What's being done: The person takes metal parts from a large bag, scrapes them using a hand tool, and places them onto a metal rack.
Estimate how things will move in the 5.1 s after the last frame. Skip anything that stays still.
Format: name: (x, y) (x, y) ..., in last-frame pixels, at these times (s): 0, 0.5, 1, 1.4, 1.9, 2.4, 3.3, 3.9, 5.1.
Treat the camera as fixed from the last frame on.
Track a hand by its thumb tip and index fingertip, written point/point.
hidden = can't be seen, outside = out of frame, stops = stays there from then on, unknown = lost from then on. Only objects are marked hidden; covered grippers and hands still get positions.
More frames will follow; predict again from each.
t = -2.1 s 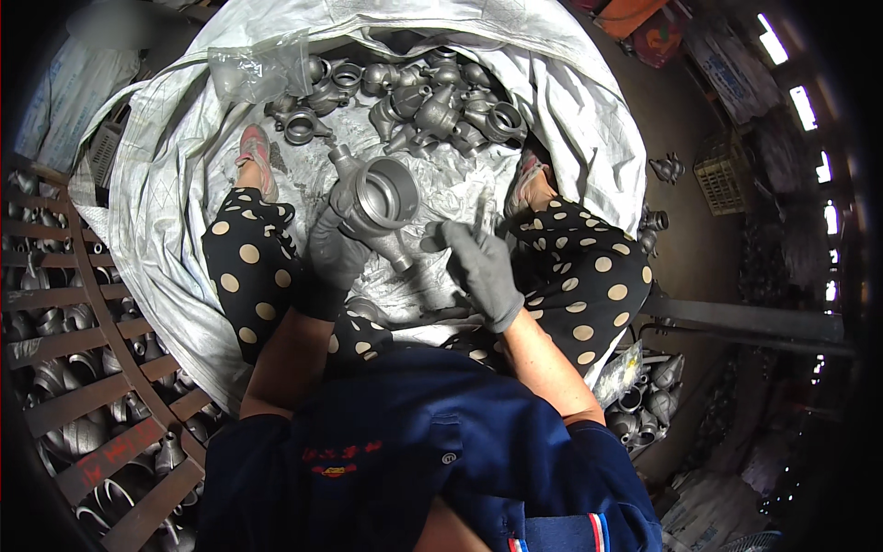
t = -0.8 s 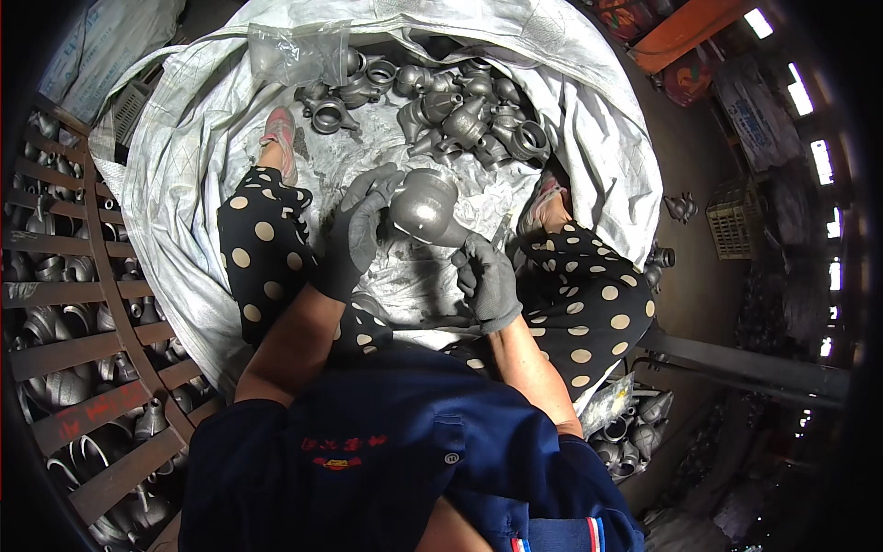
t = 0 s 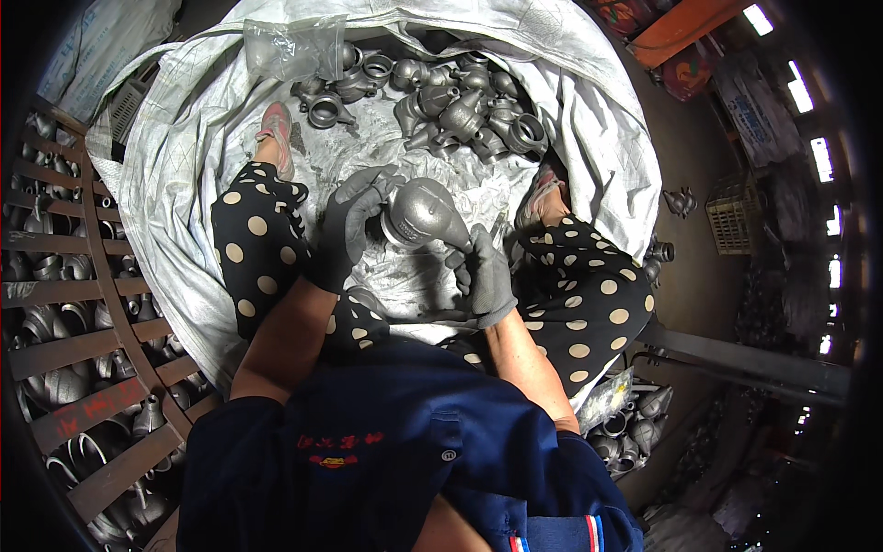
gray cast metal valve body: (421, 213) (414, 221) (384, 214) hidden hidden hidden hidden hidden hidden
gray cast metal valve body: (326, 110) (326, 110) (326, 110) (326, 110) (326, 110) (326, 107) (396, 160) (422, 205) (392, 212)
thin metal scraping tool: (497, 229) (498, 225) (483, 227) (471, 229) (456, 231) (457, 229) (490, 215) (503, 229) (462, 247)
left hand: (379, 186)/(391, 169) (381, 185)/(385, 189) (371, 195)/(396, 173) unknown
right hand: (481, 226)/(450, 249) (471, 233)/(455, 246) (477, 235)/(451, 260) (461, 233)/(438, 246) (456, 249)/(440, 237) (454, 252)/(441, 245) (470, 223)/(457, 216) (468, 239)/(458, 236) (421, 269)/(434, 235)

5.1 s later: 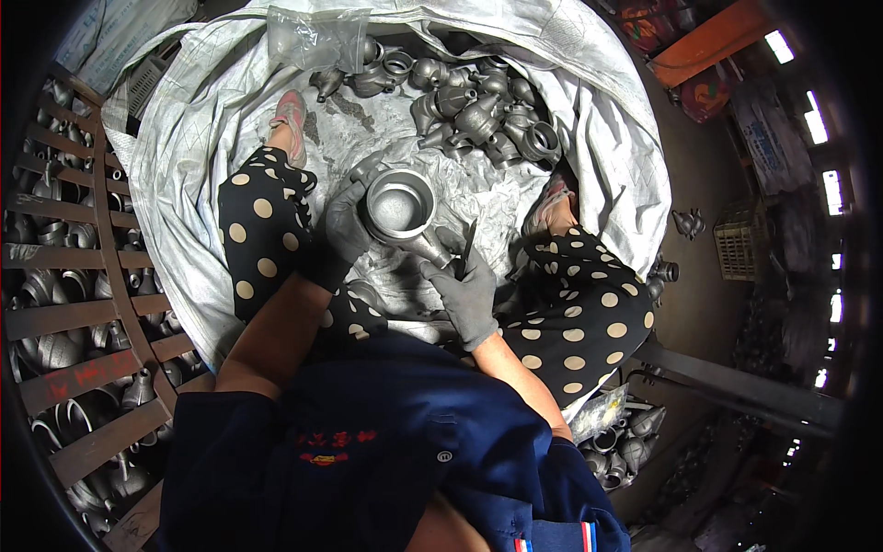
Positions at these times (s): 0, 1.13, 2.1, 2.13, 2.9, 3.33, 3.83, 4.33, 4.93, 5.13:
gray cast metal valve body: (400, 207) (416, 208) (413, 227) (412, 227) (415, 208) (382, 186) hidden hidden hidden hidden
thin metal scraping tool: (466, 248) (487, 236) (495, 234) (494, 234) hidden hidden hidden (460, 241) (459, 238) (462, 247)
left hand: (363, 179)/(377, 155) (372, 190)/(389, 159) (376, 187)/(379, 203) (376, 188)/(378, 205) (376, 178)/(413, 176) (342, 165)/(397, 161) unknown
right hand: (423, 266)/(440, 234) (460, 246)/(440, 250) (464, 241)/(452, 251) (463, 241)/(451, 249) (466, 249)/(430, 261) (465, 237)/(425, 245) (459, 252)/(433, 257) (452, 256)/(431, 253) (443, 266)/(429, 258) (444, 268)/(436, 263)

